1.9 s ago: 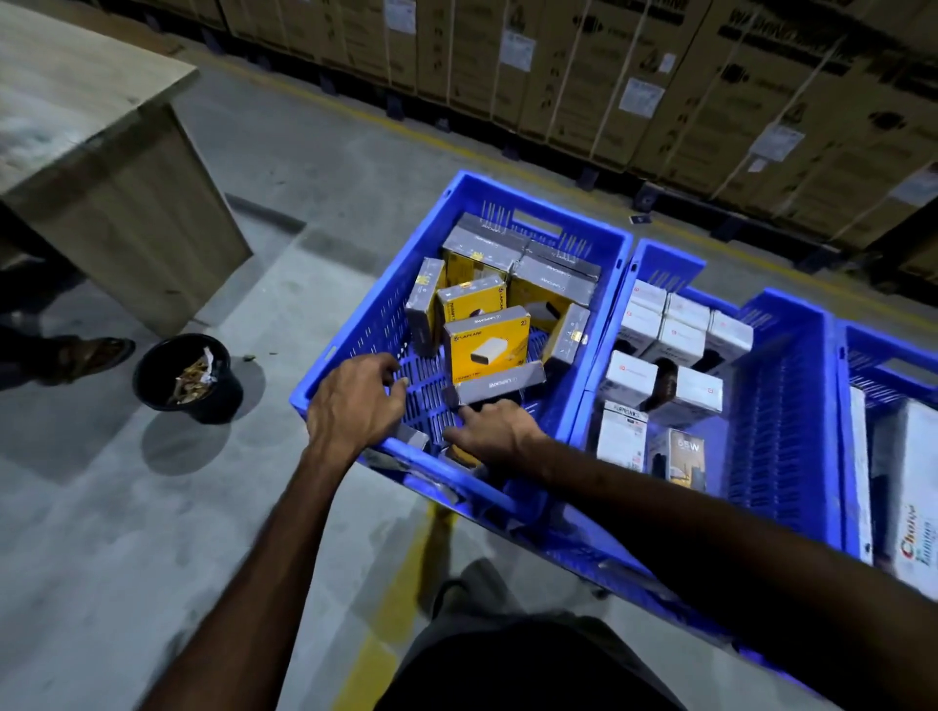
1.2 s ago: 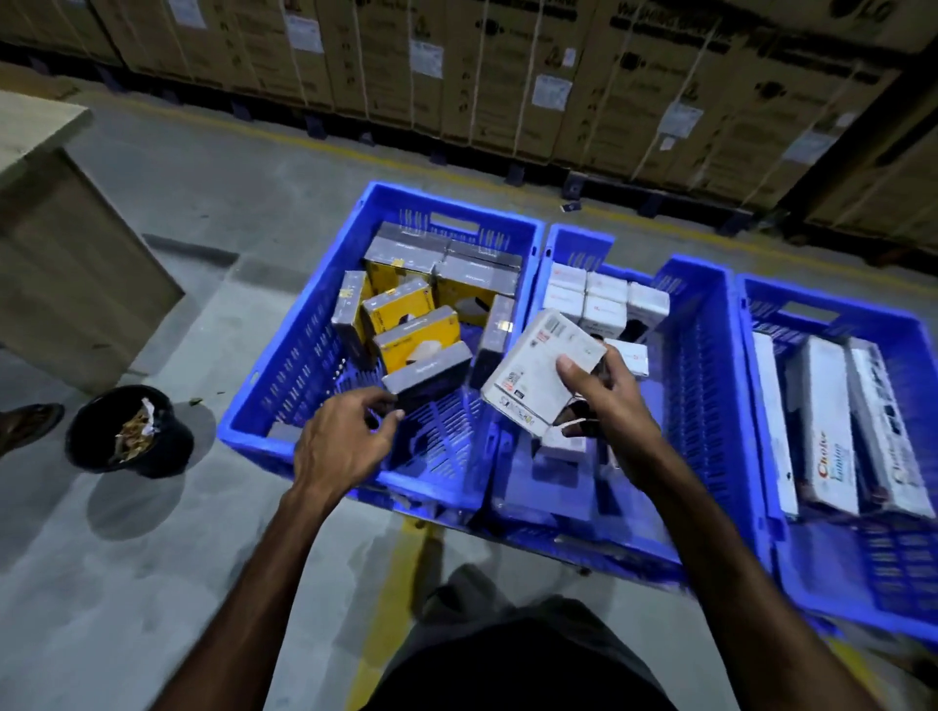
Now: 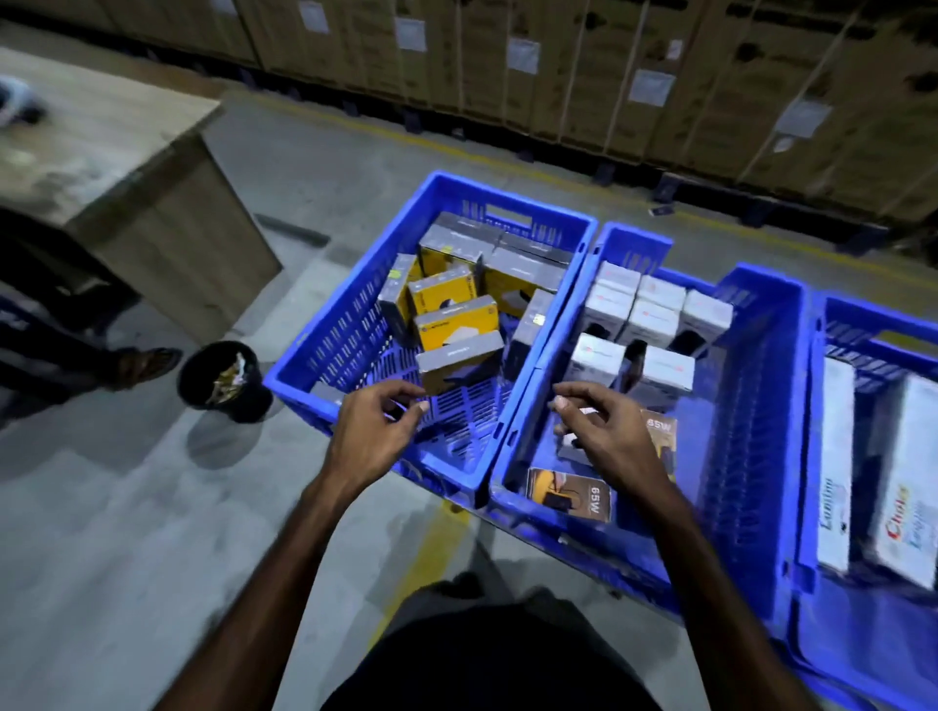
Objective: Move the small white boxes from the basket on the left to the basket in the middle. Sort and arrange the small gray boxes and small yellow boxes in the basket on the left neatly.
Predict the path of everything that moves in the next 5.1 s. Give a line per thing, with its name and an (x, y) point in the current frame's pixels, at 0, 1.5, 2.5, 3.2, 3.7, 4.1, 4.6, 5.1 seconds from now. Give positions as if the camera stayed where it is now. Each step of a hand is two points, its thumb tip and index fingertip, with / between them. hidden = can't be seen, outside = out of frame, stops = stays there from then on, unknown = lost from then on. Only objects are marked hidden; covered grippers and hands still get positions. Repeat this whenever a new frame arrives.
yellow and gray Lapcare box: (453, 249) (453, 249) (453, 249) (449, 252) (473, 274) (442, 283) (427, 267) (399, 250)
yellow and gray Lapcare box: (443, 289) (440, 284) (440, 361) (416, 364) stops
yellow and gray Lapcare box: (457, 323) (457, 323) (440, 359) (414, 340) stops
yellow and gray Lapcare box: (460, 362) (460, 362) (450, 389) (437, 380) stops
left hand: (423, 403)/(423, 400) (434, 252)/(437, 245) (409, 369)/(446, 327) (444, 264)/(455, 252) (431, 267)/(445, 245) (407, 280)/(422, 259) (405, 222)/(441, 254) (380, 229)/(420, 238)
right hand: (560, 404)/(555, 396) (519, 337)/(537, 319) (523, 339)/(536, 325) (525, 340)/(545, 310) (518, 332)/(541, 302) (455, 276)/(488, 255) (382, 311)/(380, 281) (382, 256)/(420, 246)

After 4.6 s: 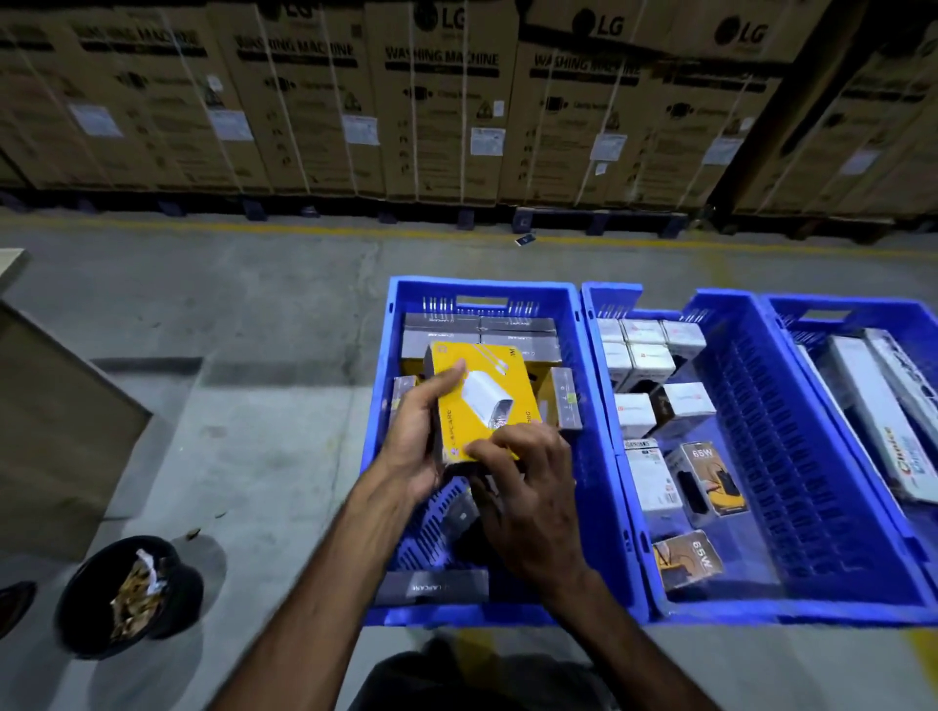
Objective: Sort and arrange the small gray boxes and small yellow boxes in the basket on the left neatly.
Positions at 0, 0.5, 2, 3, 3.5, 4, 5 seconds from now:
yellow and gray Lapcare box: (484, 399) (446, 391) (486, 348) (456, 368) (438, 367) stops
yellow and gray Lapcare box: (558, 400) (558, 400) (558, 400) (558, 400) (567, 396) (557, 394) (537, 398)
left hand: (462, 364)/(500, 382) (426, 377)/(464, 370) (465, 356)/(473, 321) (456, 397)/(435, 362) (559, 422)/(546, 368) (567, 448)/(550, 366) (527, 411)/(510, 362)
right hand: (473, 472)/(475, 444) (485, 420)/(506, 389) (530, 361)/(541, 324) (586, 407)/(593, 384) (593, 399)/(596, 389) (602, 391)/(599, 388) (572, 417)/(573, 387)

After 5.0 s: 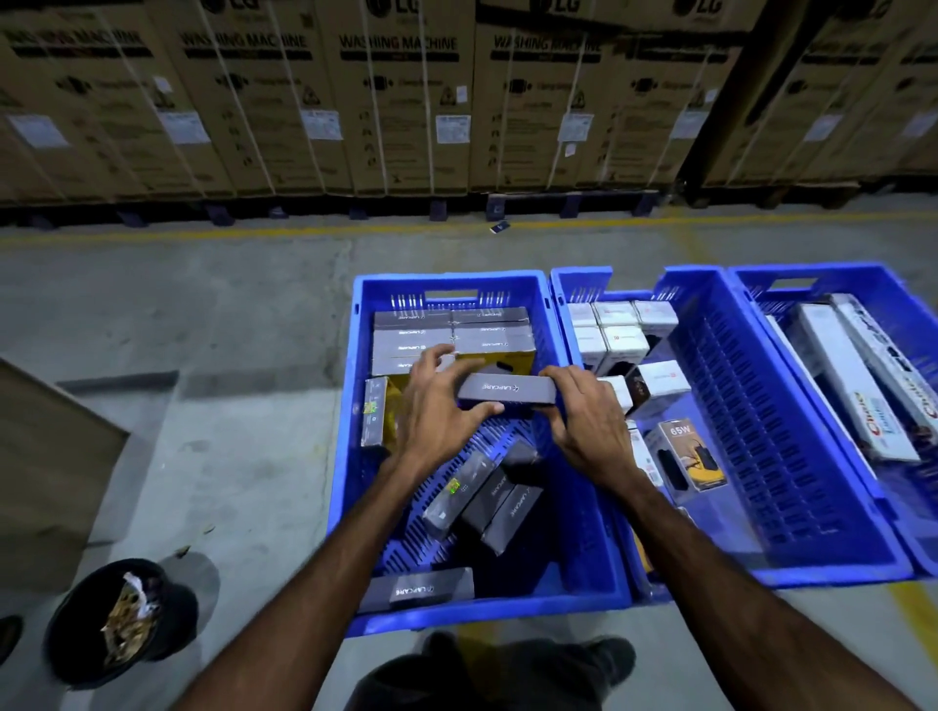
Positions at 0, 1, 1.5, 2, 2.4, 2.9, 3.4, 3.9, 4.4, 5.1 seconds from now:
yellow and gray Lapcare box: (507, 391) (509, 359) (511, 364) (501, 362) stops
yellow and gray Lapcare box: (459, 491) (459, 491) (459, 491) (463, 492) (466, 477) (446, 438) (458, 429) (486, 385) (510, 373) (511, 382)
left hand: (501, 405)/(480, 356) (503, 378)/(487, 356) (499, 375)/(487, 360) (498, 429)/(477, 424) (483, 477)/(448, 487) (416, 452)/(410, 424) (427, 454)/(414, 418) (457, 391)/(453, 357) (496, 384)/(490, 357) (492, 391)/(485, 376)
right hand: (547, 406)/(546, 376) (560, 398)/(566, 364) (562, 397)/(566, 365) (561, 399)/(565, 365) (558, 399)/(564, 367) (487, 423)/(496, 382) (503, 421)/(507, 390) (532, 395)/(534, 353) (561, 413)/(571, 373) (564, 408)/(571, 376)

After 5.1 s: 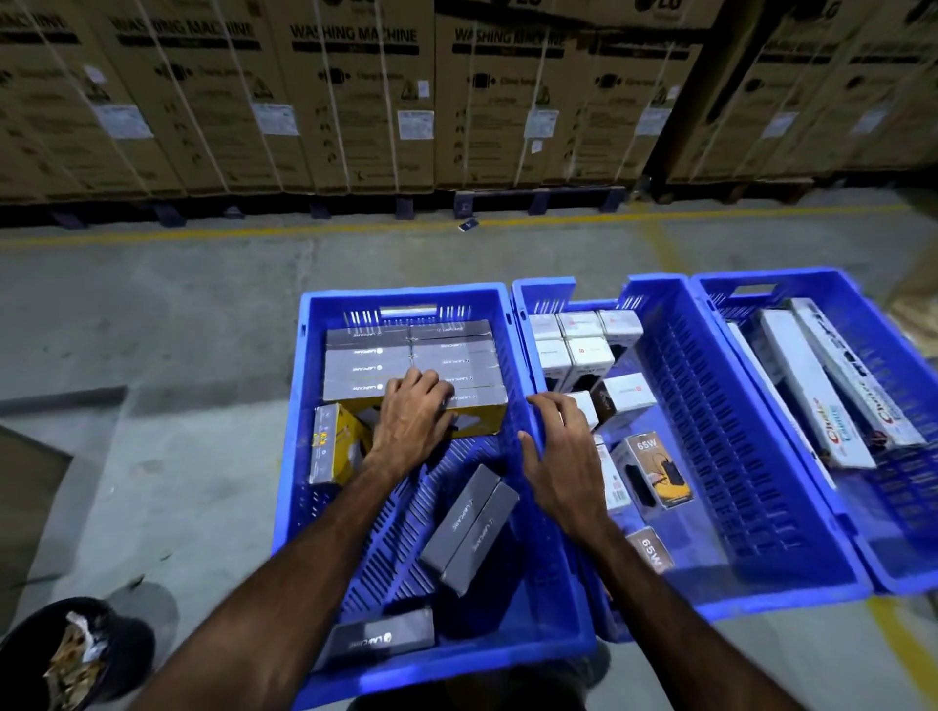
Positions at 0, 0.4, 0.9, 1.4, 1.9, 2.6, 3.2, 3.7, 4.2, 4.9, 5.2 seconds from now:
yellow and gray Lapcare box: (337, 444) (337, 444) (351, 481) (353, 471) (397, 478) (364, 461) (367, 435) (371, 400) (368, 416) (357, 424) (357, 424)
left hand: (454, 414)/(445, 398) (465, 422)/(446, 402) (374, 452)/(367, 418) (320, 489)/(343, 421) (371, 489)/(359, 436) (412, 428)/(413, 447) (377, 416)/(354, 385) (382, 411)/(358, 383) (363, 455)/(363, 421) (428, 459)/(419, 419) (484, 523)/(464, 489)
right hand: (527, 434)/(533, 399) (528, 433)/(531, 402) (527, 437)/(532, 405) (527, 437)/(532, 408) (433, 502)/(436, 436) (418, 492)/(419, 440) (503, 452)/(516, 405) (528, 469)/(542, 423) stops

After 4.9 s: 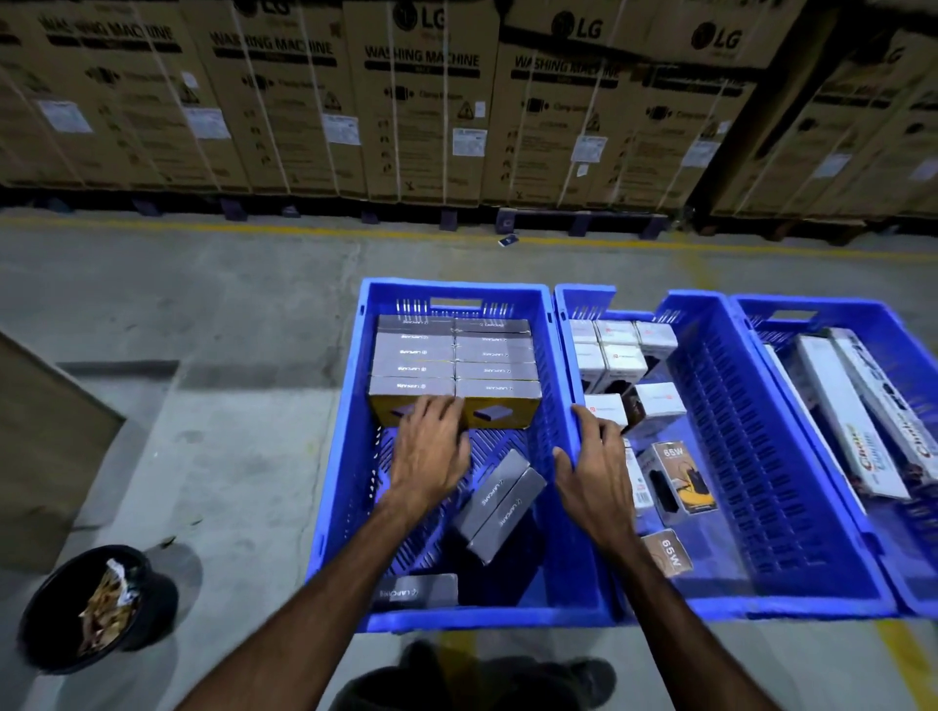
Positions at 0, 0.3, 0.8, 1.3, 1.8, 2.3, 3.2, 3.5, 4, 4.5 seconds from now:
yellow and gray Lapcare box: (490, 494) (496, 481) (474, 484) (471, 423) (491, 406) (517, 405) (519, 411) (497, 417) stops
yellow and gray Lapcare box: (507, 515) (507, 515) (507, 515) (507, 515) (507, 515) (507, 515) (507, 515) (516, 511) (496, 509) (465, 474)
left hand: (465, 436)/(458, 398) (511, 501)/(494, 470) (473, 479)/(453, 478) (464, 433)/(468, 397) (485, 414)/(479, 382) (516, 413)/(501, 393) (507, 423)/(506, 397) (524, 518)/(497, 487) (482, 503)/(478, 497) (459, 472)/(459, 441)
right hand: (561, 450)/(577, 409) (559, 449)/(577, 409) (560, 448)/(579, 409) (494, 436)/(502, 398) (538, 424)/(560, 370) (560, 412)/(579, 407) (561, 412)/(580, 411) (562, 414)/(583, 405) (546, 435)/(545, 411) (507, 463)/(503, 424)

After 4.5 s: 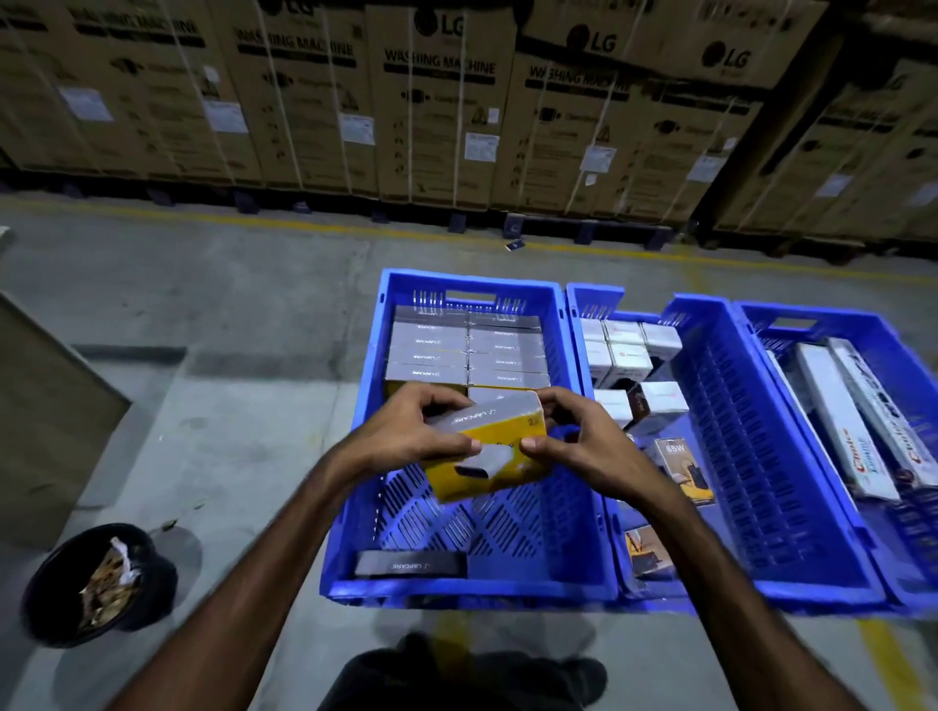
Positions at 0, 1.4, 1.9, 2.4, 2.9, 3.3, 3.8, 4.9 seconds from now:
yellow and gray Lapcare box: (485, 447) (447, 376) (448, 372) (440, 387) stops
yellow and gray Lapcare box: (410, 563) (410, 563) (410, 563) (410, 563) (410, 563) (414, 561) (432, 526) (432, 405)
left hand: (477, 448)/(477, 420) (431, 365)/(434, 356) (446, 396)/(427, 376) (422, 420)/(417, 408) (453, 530)/(457, 480) (422, 567)/(441, 513) (426, 523)/(440, 488) (413, 416)/(407, 389)
right hand: (523, 441)/(520, 405) (569, 423)/(573, 401) (569, 421)/(572, 399) (570, 421)/(573, 399) (570, 422)/(572, 401) (570, 422)/(573, 402) (568, 426)/(571, 404) (527, 420)/(530, 401)

